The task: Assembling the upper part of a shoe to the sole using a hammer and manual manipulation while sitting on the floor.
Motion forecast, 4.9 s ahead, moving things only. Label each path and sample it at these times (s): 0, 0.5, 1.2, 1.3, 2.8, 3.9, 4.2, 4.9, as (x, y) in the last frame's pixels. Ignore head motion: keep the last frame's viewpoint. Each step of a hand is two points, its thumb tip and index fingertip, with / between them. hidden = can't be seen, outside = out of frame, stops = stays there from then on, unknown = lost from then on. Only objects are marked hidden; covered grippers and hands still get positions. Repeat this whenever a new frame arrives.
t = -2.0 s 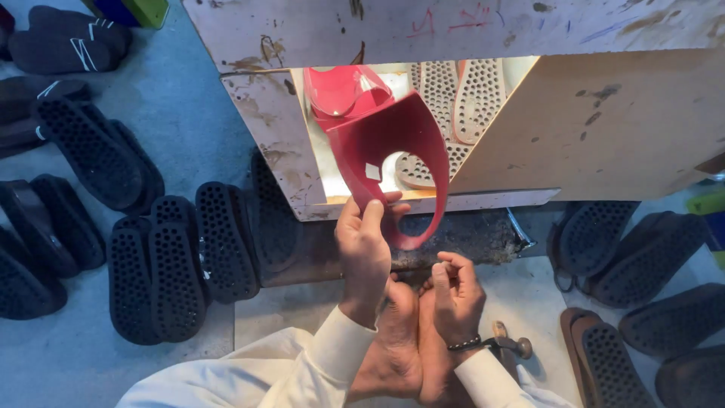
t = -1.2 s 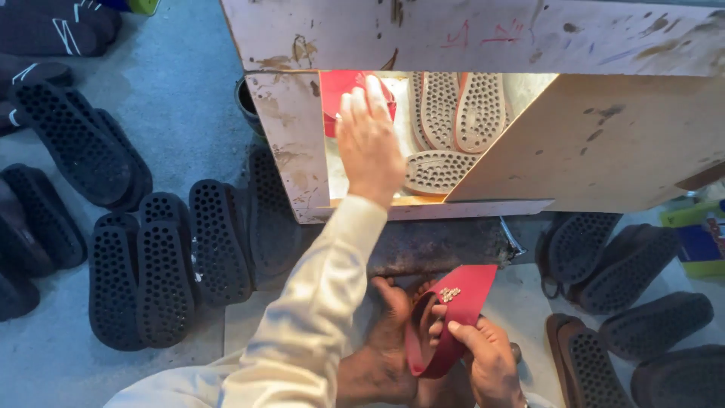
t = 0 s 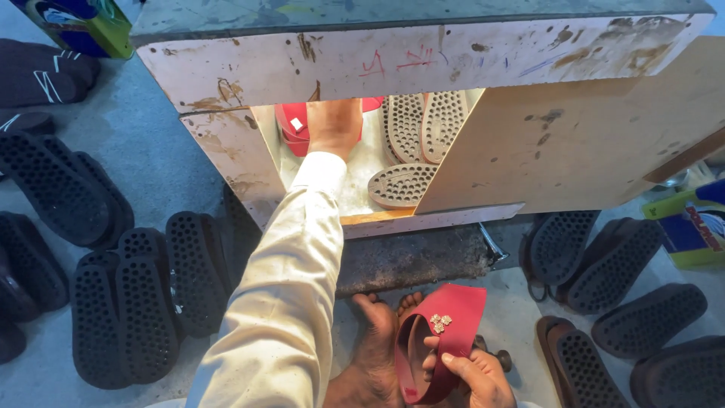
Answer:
red shoe upper with flower ornament: (444, 335) (439, 332) (432, 315) (427, 299) (595, 382) (438, 329) (441, 359) (429, 378)
brown perforated shoe sole: (443, 125) (443, 125) (449, 116) (449, 117) (436, 383) (441, 374) (438, 383) (427, 384)
left hand: (336, 103)/(347, 94) (327, 131)/(314, 104) (444, 144)/(427, 135) (431, 146)/(428, 140) (416, 374)/(428, 371) (438, 338)/(439, 325) (434, 370)/(447, 341) (435, 402)/(444, 370)
right hand: (448, 355)/(427, 341) (443, 354)/(423, 340) (425, 348)/(407, 345) (423, 331)/(402, 321) (624, 379)/(586, 356) (480, 344)/(476, 306) (460, 357)/(458, 346) (459, 373)/(454, 366)

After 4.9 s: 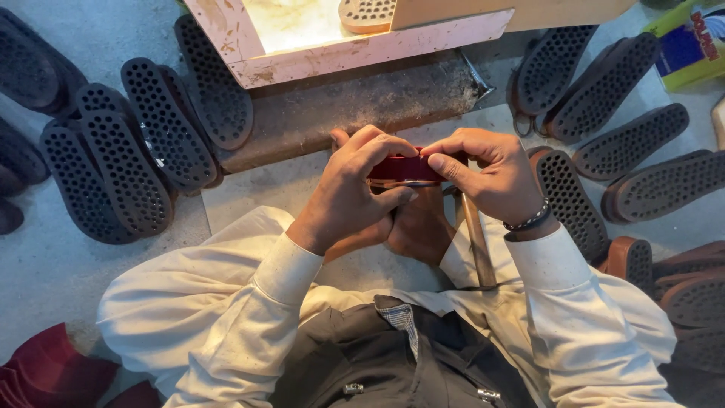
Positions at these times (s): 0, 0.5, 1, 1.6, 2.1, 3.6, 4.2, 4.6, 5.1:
red shoe upper with flower ornament: (403, 168) (403, 166) (403, 168) (400, 167) (403, 167) (400, 251) (397, 266) (403, 254) (386, 251)
brown perforated shoe sole: (403, 181) (404, 180) (403, 182) (401, 179) (401, 183) (404, 250) (405, 258) (397, 259) (395, 254)
left hand: (411, 193)/(416, 152) (410, 192)/(416, 149) (409, 192)/(416, 153) (406, 186)/(411, 150) (410, 193)/(414, 158) (418, 303)/(401, 259) (409, 311)/(404, 281) (408, 314)/(395, 265) (401, 311)/(386, 270)
right hand: (432, 157)/(428, 153) (432, 152)/(427, 150) (432, 158)/(426, 157) (420, 165)/(423, 154) (415, 169)/(421, 158) (427, 249)/(416, 243) (408, 305)/(410, 311) (409, 265)/(426, 278) (395, 278)/(405, 280)

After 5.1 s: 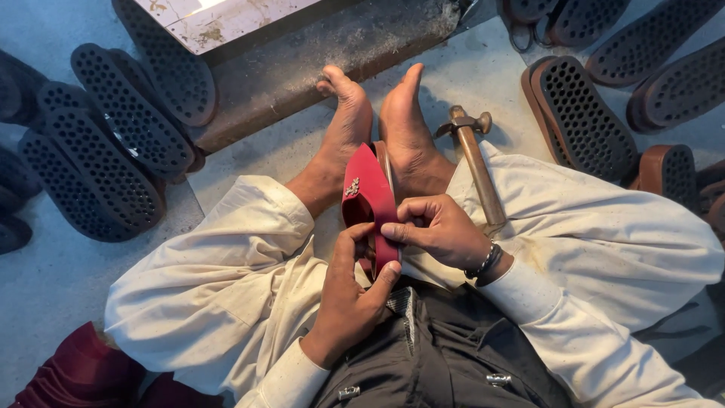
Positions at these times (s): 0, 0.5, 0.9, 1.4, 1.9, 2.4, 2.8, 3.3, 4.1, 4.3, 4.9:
red shoe upper with flower ornament: (369, 204) (370, 208) (368, 203) (368, 201) (366, 198) (376, 198) (376, 195) (379, 199) (378, 196) stops
brown perforated shoe sole: (384, 206) (384, 209) (384, 207) (385, 210) (383, 212) (390, 194) (390, 189) (388, 185) (386, 182) (384, 180) (384, 175)
left hand: (394, 264)/(373, 224) (391, 270)/(376, 223) (388, 246)/(371, 222) (384, 225)/(371, 219) (383, 203)/(372, 216) (396, 209)/(390, 211) (387, 210)/(366, 225) (375, 154)/(374, 162) (375, 152)/(370, 163) (375, 151)/(371, 163) (377, 144)/(374, 159)
right hand: (384, 231)/(396, 231) (376, 205)/(379, 204) (373, 210)/(382, 207) (376, 173)/(379, 170) (378, 175)/(383, 170) (388, 198)/(401, 157) (386, 192)/(393, 152) (385, 191)/(392, 149) (385, 176)/(390, 151) (383, 159)/(388, 145) (383, 148)/(389, 149)

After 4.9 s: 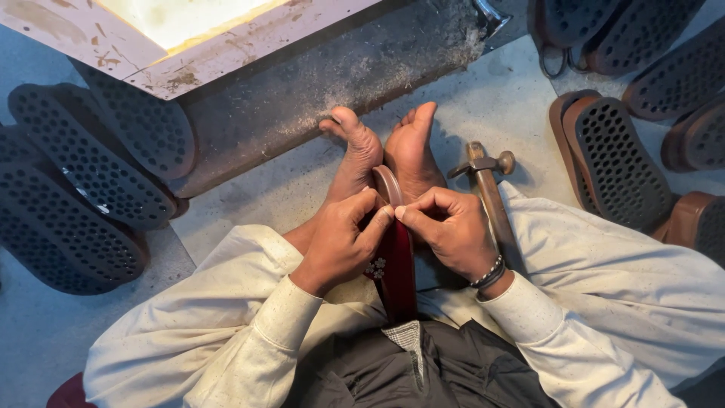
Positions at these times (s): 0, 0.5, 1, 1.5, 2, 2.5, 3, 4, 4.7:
red shoe upper with flower ornament: (391, 258) (392, 257) (386, 261) (377, 271) (385, 284) (411, 286) (403, 282) (400, 267) (398, 259)
brown perforated shoe sole: (397, 240) (401, 247) (398, 262) (391, 267) (362, 285) (387, 285) (382, 279) (377, 267) (377, 256)
left hand: (389, 206)/(386, 219) (393, 203)/(390, 214) (419, 330)/(366, 286) (399, 309)/(376, 281) (410, 392)/(378, 313) (405, 368)/(385, 316) (403, 361)/(380, 309) (393, 335)/(377, 306) (379, 308)/(369, 298)
right hand: (396, 209)/(402, 208) (401, 233)/(409, 206) (404, 210)/(404, 207) (393, 249)/(397, 235) (397, 299)/(401, 297) (419, 321)/(420, 320) (419, 316)/(406, 307) (395, 296)/(414, 301) (385, 286)/(409, 291)

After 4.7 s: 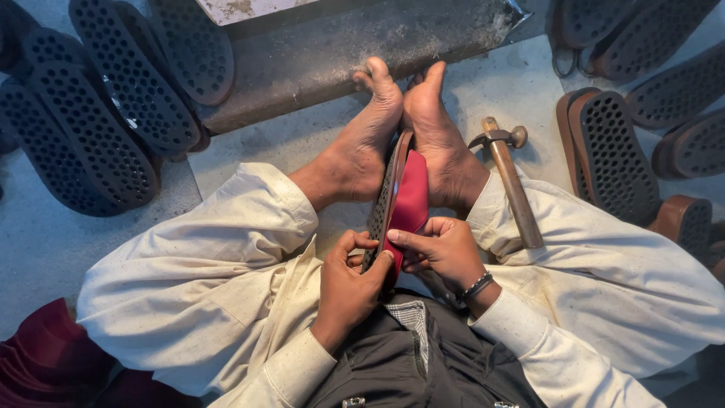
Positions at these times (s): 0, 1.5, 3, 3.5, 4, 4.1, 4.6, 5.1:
red shoe upper with flower ornament: (408, 210) (399, 238) (405, 228) (405, 229) (406, 229) (406, 229) (395, 226) (358, 221)
brown perforated shoe sole: (387, 204) (386, 214) (389, 205) (390, 205) (391, 204) (391, 204) (385, 205) (361, 231)
wooden-handled hammer: (506, 170) (506, 170) (506, 170) (506, 170) (506, 170) (506, 170) (506, 170) (484, 140)
left hand: (384, 252)/(375, 244) (388, 262)/(382, 207) (401, 201)/(397, 188) (402, 191)/(396, 182) (406, 183)/(400, 181) (406, 182)/(400, 182) (389, 272)/(376, 201) (351, 244)/(360, 224)
right hand: (392, 235)/(413, 244) (418, 197)/(416, 183) (422, 186)/(434, 166) (417, 187)/(441, 167) (415, 185)/(441, 166) (412, 183)/(438, 166) (401, 189)/(418, 158) (484, 181)/(485, 142)

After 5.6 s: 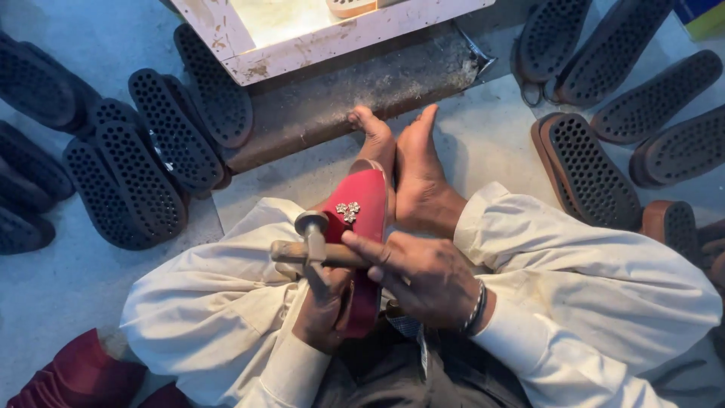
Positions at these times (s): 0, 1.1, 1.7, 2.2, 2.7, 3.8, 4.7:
red shoe upper with flower ornament: (357, 227) (334, 166) (372, 300) (349, 280) (335, 266) (360, 289) (348, 300)
brown perforated shoe sole: (362, 244) (337, 177) (368, 288) (345, 286) (333, 272) (352, 278) (339, 291)
wooden-handled hammer: (334, 256) (382, 217) (346, 176) (333, 293) (349, 353) (483, 199) (423, 271)
left hand: (357, 253)/(369, 226) (360, 229)/(339, 187) (401, 219)/(396, 231) (325, 194)/(332, 180) (299, 201)/(301, 190) (357, 185)/(346, 159) (324, 193)/(321, 174)
right hand: (373, 263)/(349, 226) (403, 251)/(405, 223) (425, 283)/(357, 149) (368, 323)/(344, 259) (386, 351)/(357, 313) (468, 211)/(435, 216) (431, 278)/(418, 306)

